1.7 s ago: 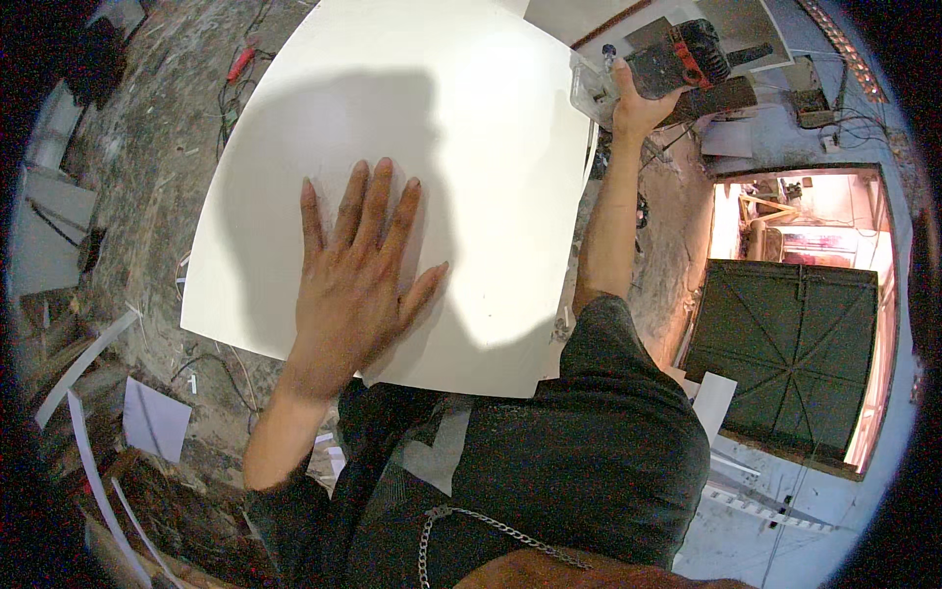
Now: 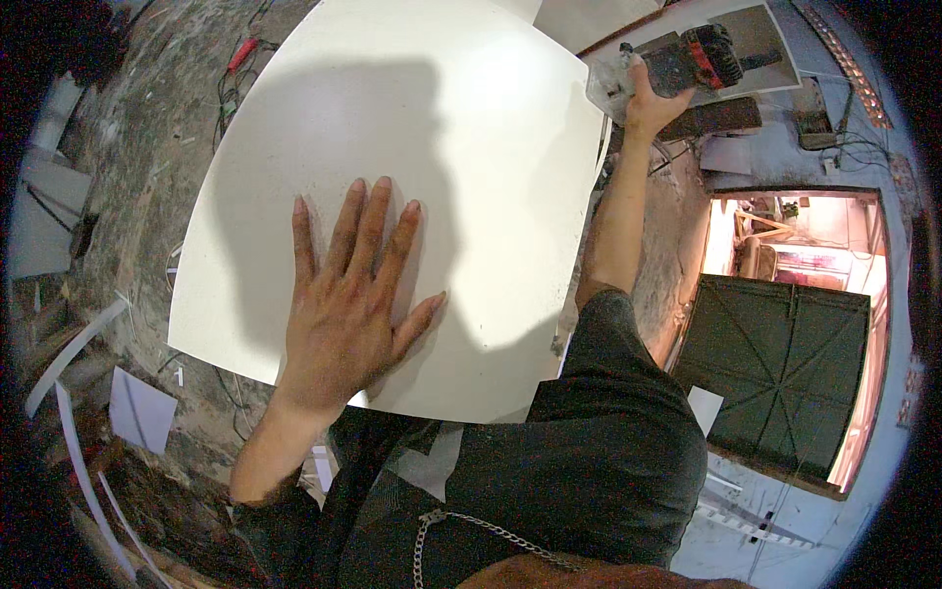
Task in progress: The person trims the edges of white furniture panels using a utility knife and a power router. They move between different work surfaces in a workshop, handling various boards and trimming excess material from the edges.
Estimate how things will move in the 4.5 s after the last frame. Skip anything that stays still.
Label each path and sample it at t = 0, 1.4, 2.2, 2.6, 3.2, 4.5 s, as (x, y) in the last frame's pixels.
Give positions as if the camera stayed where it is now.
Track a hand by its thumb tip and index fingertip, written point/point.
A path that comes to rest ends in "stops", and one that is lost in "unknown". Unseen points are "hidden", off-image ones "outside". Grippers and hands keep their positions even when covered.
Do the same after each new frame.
right hand: (633, 59)/(678, 59) (631, 53)/(676, 51) (631, 52)/(676, 52) (632, 53)/(674, 52) (634, 54)/(677, 55) (649, 65)/(693, 76)

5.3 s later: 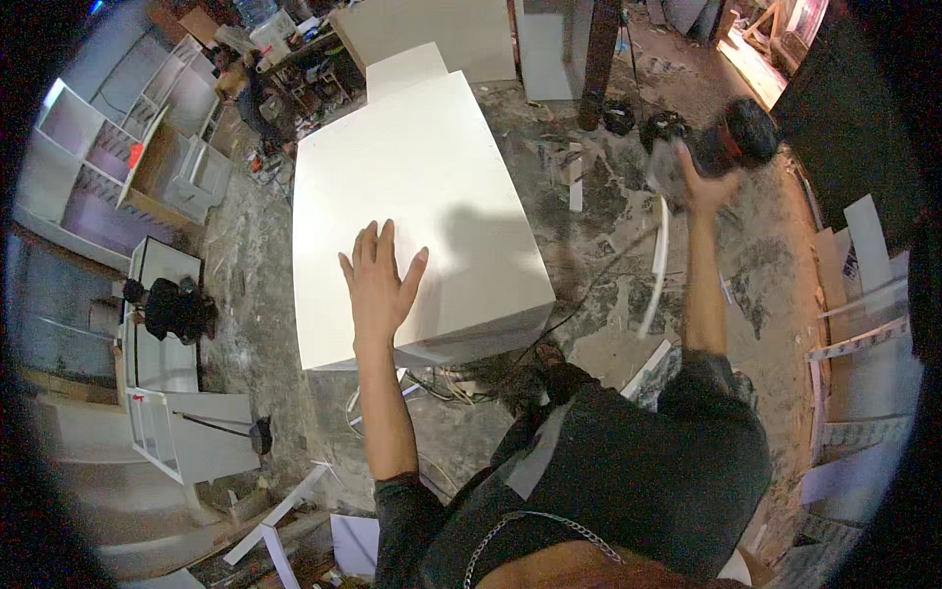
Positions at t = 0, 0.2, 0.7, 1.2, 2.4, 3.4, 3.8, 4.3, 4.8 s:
black and red power router: (724, 147) (771, 245) (736, 226) (744, 189) (732, 225) (720, 287) (756, 315) (687, 329) (557, 403)
left hand: (422, 258)/(387, 227) (500, 294)/(475, 256) (750, 224)/(745, 194) (753, 196)/(749, 174) (729, 220)/(708, 205) (598, 322)/(566, 320) (575, 292)/(562, 289) (583, 419)/(565, 409) (491, 506)/(485, 504)
right hand: (680, 144)/(714, 141) (732, 241)/(761, 239) (734, 235)/(727, 226) (734, 219)/(732, 199) (734, 251)/(731, 217) (705, 311)/(726, 278) (732, 332)/(752, 318) (686, 360)/(690, 321) (567, 431)/(561, 399)

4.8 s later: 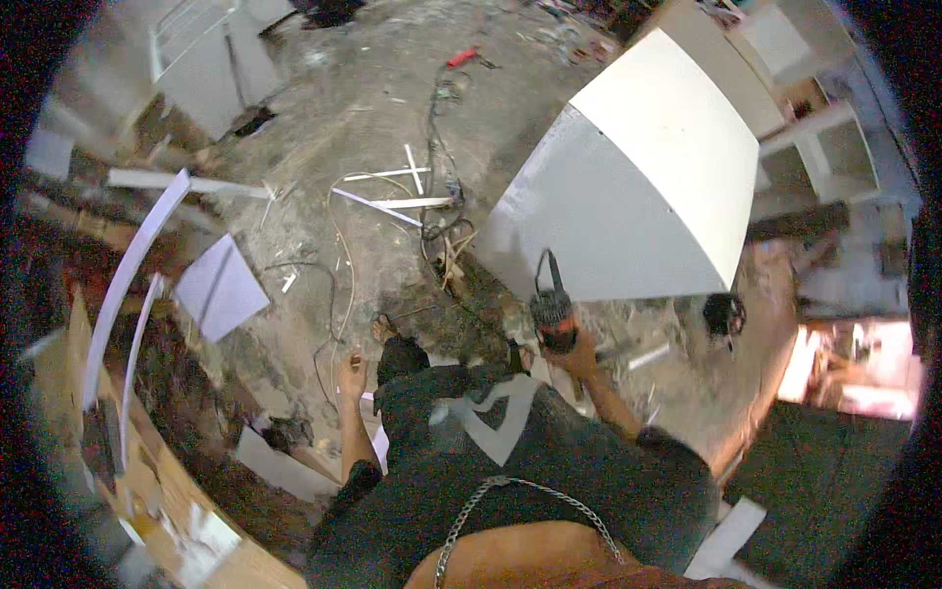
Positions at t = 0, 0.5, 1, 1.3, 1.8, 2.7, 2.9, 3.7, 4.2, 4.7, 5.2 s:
black and red power router: (555, 324) (416, 67) outside outside outside outside (549, 28) (542, 77) (532, 55) stops
left hand: (367, 360)/(359, 354) (301, 272)/(302, 261) (351, 94)/(338, 77) (381, 56)/(388, 54) (344, 39)/(344, 41) outside outside (490, 8)/(484, 10) outside outside outside
right hand: (538, 355)/(557, 325) (362, 103)/(391, 80) outside outside outside outside (555, 32)/(552, 31) (544, 72)/(532, 80) (497, 50)/(502, 58) outside (276, 42)/(275, 50)

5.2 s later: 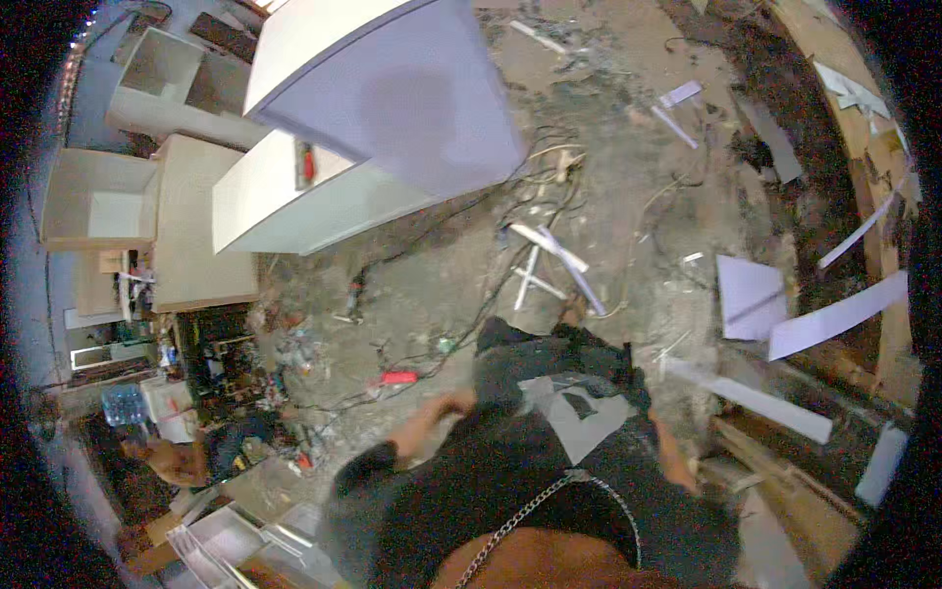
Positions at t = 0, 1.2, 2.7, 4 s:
left hand: (470, 397)/(473, 391) (643, 95)/(644, 102) outside outside
right hand: (621, 419)/(624, 413) (700, 37)/(689, 38) outside outside

